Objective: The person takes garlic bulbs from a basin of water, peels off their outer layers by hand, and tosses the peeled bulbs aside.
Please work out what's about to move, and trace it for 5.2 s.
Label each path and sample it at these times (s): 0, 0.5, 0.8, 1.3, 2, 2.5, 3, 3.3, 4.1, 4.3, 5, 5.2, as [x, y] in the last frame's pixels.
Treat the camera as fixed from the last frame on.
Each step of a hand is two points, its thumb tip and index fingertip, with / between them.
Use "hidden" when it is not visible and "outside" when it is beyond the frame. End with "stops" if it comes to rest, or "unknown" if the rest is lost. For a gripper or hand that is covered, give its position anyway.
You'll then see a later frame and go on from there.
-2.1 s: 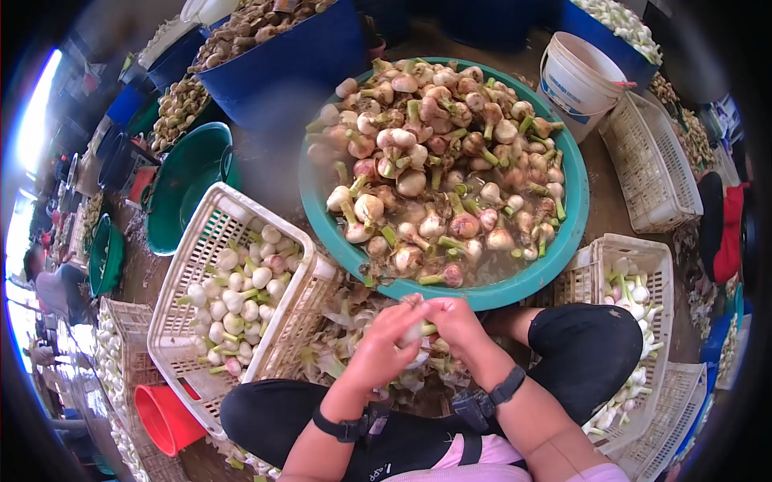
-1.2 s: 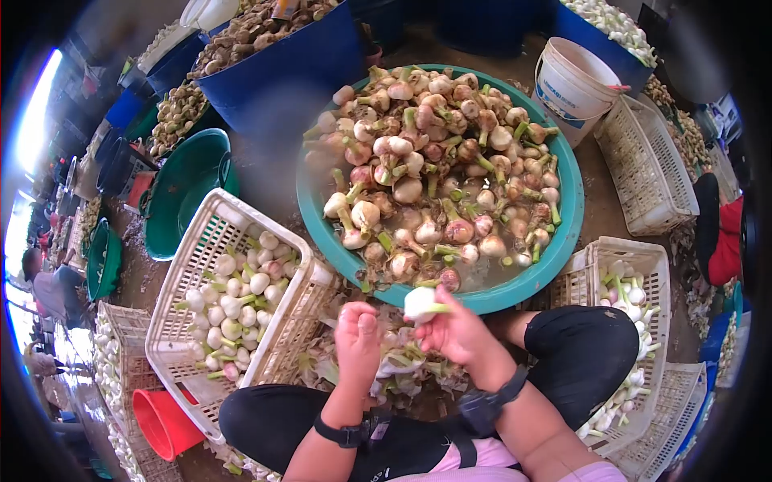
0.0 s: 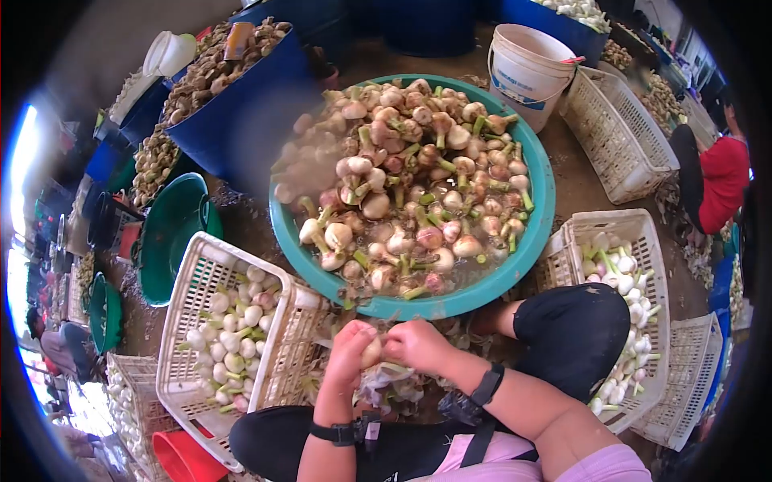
large white garlic bulb: [372, 351] [386, 343] [362, 325] [352, 333] [345, 337] [343, 333] [365, 341] [389, 347] [291, 346] [179, 357] hidden hidden
pinkish garlic bulb with green stem: [433, 283] [433, 283] [433, 283] [433, 283] [433, 283] [433, 283] [433, 283] [433, 283] [433, 283] [433, 283] [376, 317] [378, 321]
left hand: [372, 329]/[371, 330] [389, 350]/[387, 315] [356, 327]/[350, 316] [353, 335]/[343, 330] [322, 323]/[347, 321] [314, 322]/[333, 314] [337, 327]/[360, 328] [382, 358]/[378, 331] [278, 337]/[289, 329] [206, 373]/[216, 355] [355, 317]/[351, 316] [360, 324]/[362, 326]
right hand: [389, 343]/[397, 347] [395, 318]/[393, 329] [393, 329]/[386, 329] [372, 332]/[364, 316] [349, 357]/[347, 315] [365, 340]/[355, 317] [368, 332]/[362, 341] [391, 333]/[387, 335] [425, 328]/[401, 328] [416, 318]/[407, 305] [374, 345]/[376, 340] [373, 352]/[377, 345]

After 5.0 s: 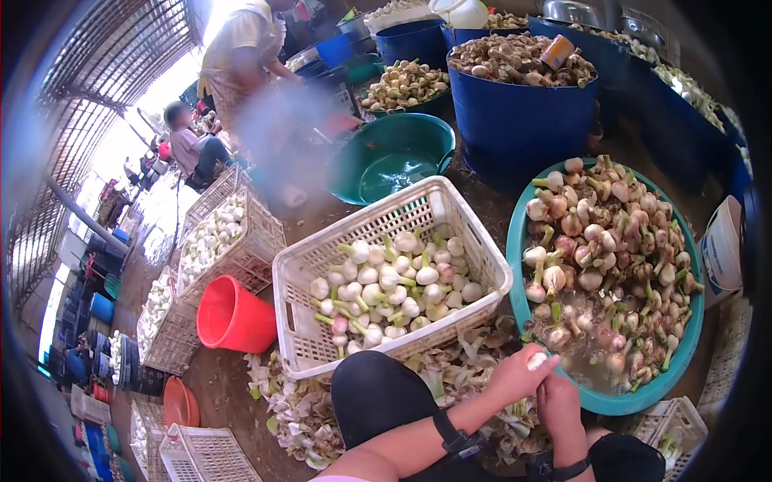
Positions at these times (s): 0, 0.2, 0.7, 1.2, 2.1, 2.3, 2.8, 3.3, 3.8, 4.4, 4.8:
pinkish garlic bulb with green stem: [537, 363] [533, 367] [544, 381] [554, 396] [527, 371] [539, 371] [515, 350] [526, 361] [527, 374] [532, 388] [547, 402]
left hand: [554, 355]/[541, 351] [548, 362]/[539, 364] [550, 370]/[550, 362] [548, 401]/[570, 376] [532, 342]/[541, 343] [542, 350]/[548, 349] [511, 327]/[513, 339] [523, 333]/[533, 348] [530, 349]/[542, 357] [544, 371]/[548, 366] [535, 395]/[559, 379]
right hand: [539, 385]/[543, 382] [532, 389]/[539, 386] [543, 382]/[545, 380] [559, 375]/[551, 376] [549, 377]/[553, 362] [568, 365]/[568, 358] [537, 419]/[546, 411] [540, 397]/[565, 364] [539, 390]/[546, 372] [549, 386]/[543, 389] [556, 383]/[549, 386]

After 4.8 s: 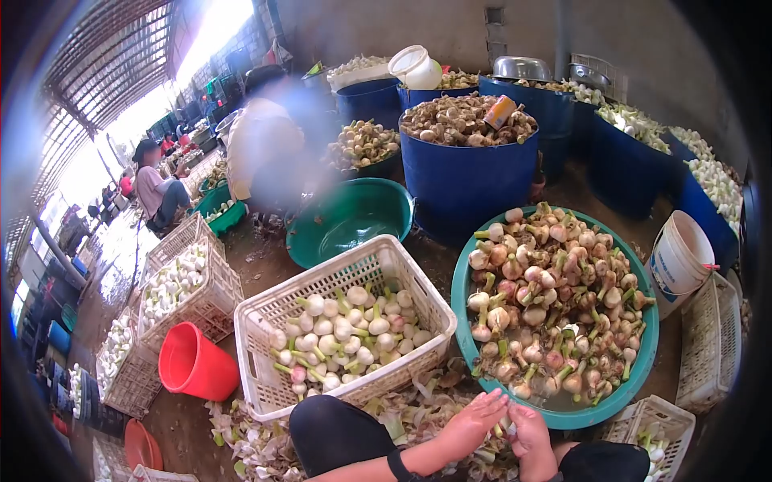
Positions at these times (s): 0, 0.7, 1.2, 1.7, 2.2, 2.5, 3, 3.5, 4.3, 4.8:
pinkish garlic bulb with green stem: [504, 424] [479, 407] [458, 387] [622, 447] hidden hidden hidden hidden hidden hidden
garlic bulb with long green stem: hidden hidden hidden hidden [532, 380] [494, 403] [486, 410] [482, 381] [453, 382] [458, 387]
left hand: [488, 417]/[508, 399] [474, 375]/[473, 387] [441, 360]/[458, 376] [452, 363]/[473, 368] [493, 379]/[492, 376] [499, 388]/[502, 385] [491, 392]/[500, 387] [469, 374]/[475, 370] [443, 360]/[448, 363] [414, 361]/[417, 361]
right hand: [508, 405]/[501, 409] [494, 433]/[515, 393] [487, 435]/[489, 432] [634, 390]/[604, 387] [536, 392]/[540, 394] [493, 419]/[495, 422] [502, 413]/[496, 410] [527, 406]/[518, 393] [451, 384]/[451, 380] [437, 394]/[438, 380]

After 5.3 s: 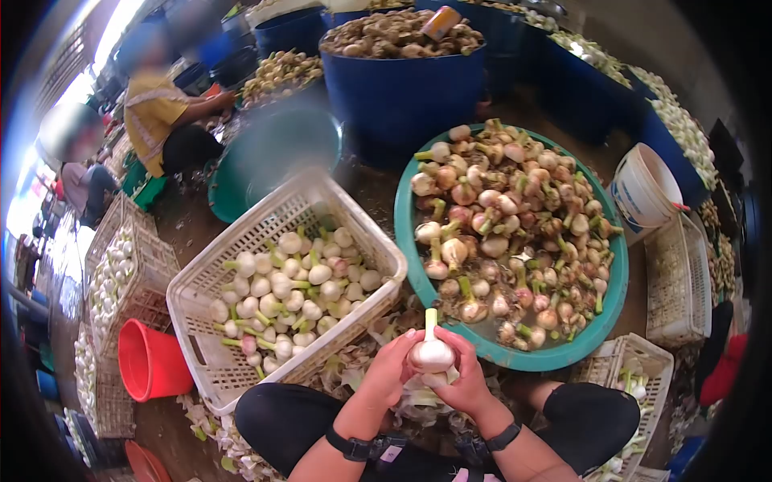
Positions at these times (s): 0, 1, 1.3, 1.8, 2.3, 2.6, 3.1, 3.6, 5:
large garlic bulb with green stem: hidden [480, 348] [467, 362] [469, 367] [432, 321] [473, 339] [455, 342] [428, 337] hidden
white garlic bulb with short stem: hidden hidden hidden hidden hidden [511, 330] [511, 330] [511, 330] [468, 361]
left hand: [412, 332]/[419, 329] [472, 328]/[481, 332] [474, 343]/[474, 337] [477, 379]/[481, 340] [421, 321]/[425, 315] [465, 343]/[459, 328] [446, 329]/[439, 332] [400, 325]/[417, 329] [474, 375]/[472, 369]
right hand: [423, 375]/[444, 333] [502, 337]/[506, 330] [476, 380]/[482, 377] [484, 361]/[483, 370] [512, 391]/[503, 384] [498, 383]/[504, 377] [482, 381]/[487, 381] [465, 363]/[468, 342] [471, 350]/[464, 359]

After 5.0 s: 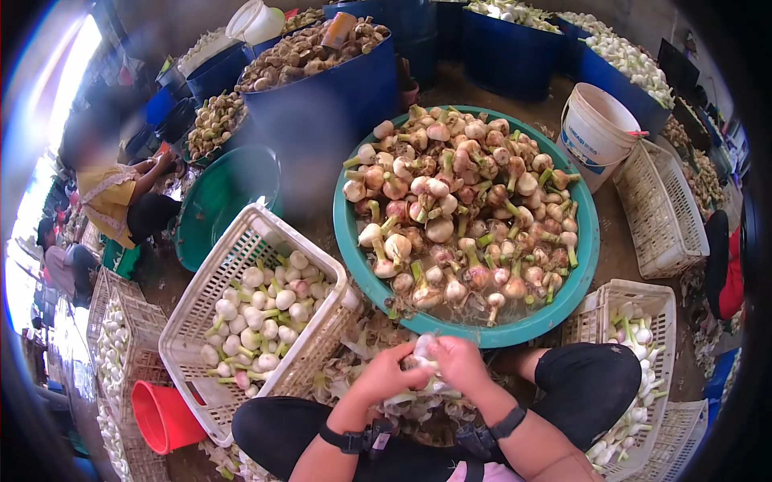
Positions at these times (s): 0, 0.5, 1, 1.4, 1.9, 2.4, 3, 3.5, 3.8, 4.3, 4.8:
white garlic bulb with short stem: [423, 352] [381, 340] [360, 348] [244, 318] hidden hidden hidden hidden hidden hidden hidden
small garlic bulb with green stem: hidden hidden hidden hidden [412, 355] [419, 353] [413, 343] [368, 338] [471, 336] hidden hidden
left hand: [427, 365]/[429, 359] [362, 325]/[380, 324] [328, 327]/[343, 330] [324, 316]/[300, 304] [411, 331]/[412, 347] [418, 339]/[422, 337] [398, 335]/[402, 328] [348, 326]/[364, 329] [339, 344]/[390, 328] [399, 329]/[398, 322] [407, 324]/[405, 318]
right hand: [427, 340]/[425, 350] [473, 344]/[458, 345] [511, 313]/[494, 326] [488, 303]/[498, 300] [416, 360]/[423, 361] [425, 346]/[424, 343] [442, 336]/[434, 343] [450, 359]/[454, 340] [486, 308]/[449, 313] [479, 289]/[477, 287] [445, 320]/[453, 302]

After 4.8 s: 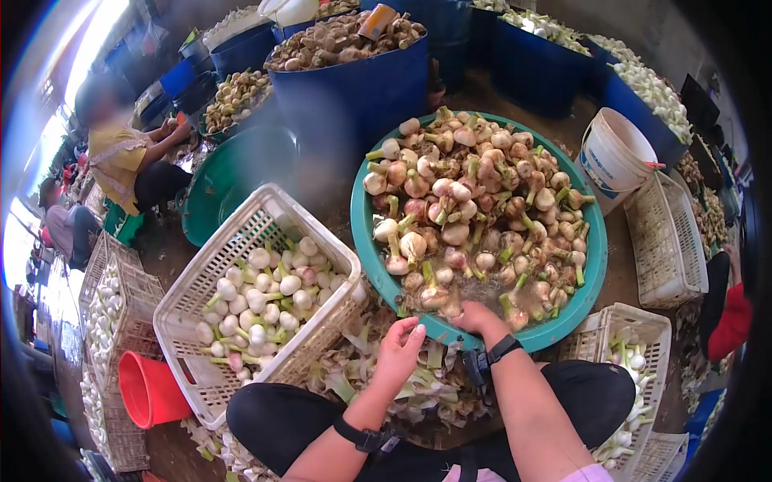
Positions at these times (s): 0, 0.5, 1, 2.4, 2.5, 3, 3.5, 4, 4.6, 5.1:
purple-streaked garlic bulb: hidden [424, 348] [413, 354] [423, 354] [419, 357] [405, 344] [528, 372] hidden hidden hidden
brownish garlic bulb with green stem: hidden [510, 320] [510, 320] [510, 320] [510, 320] [510, 320] [510, 320] [475, 316] [423, 356] [419, 348]
left hand: [419, 324]/[417, 317] [410, 325]/[423, 337] [408, 329]/[412, 343] [419, 349]/[414, 339] [414, 345]/[411, 340] [388, 330]/[387, 335] [393, 328]/[408, 328] [423, 324]/[410, 318] [418, 342]/[415, 352] [423, 351]/[424, 344]
right hand: [451, 324]/[460, 306] [424, 357]/[433, 318] [422, 365]/[431, 361] [428, 355]/[429, 348] [431, 362]/[433, 358] [420, 357]/[425, 355] [564, 318]/[519, 342] [481, 296]/[486, 301] [424, 364]/[437, 366] [432, 370]/[434, 373]

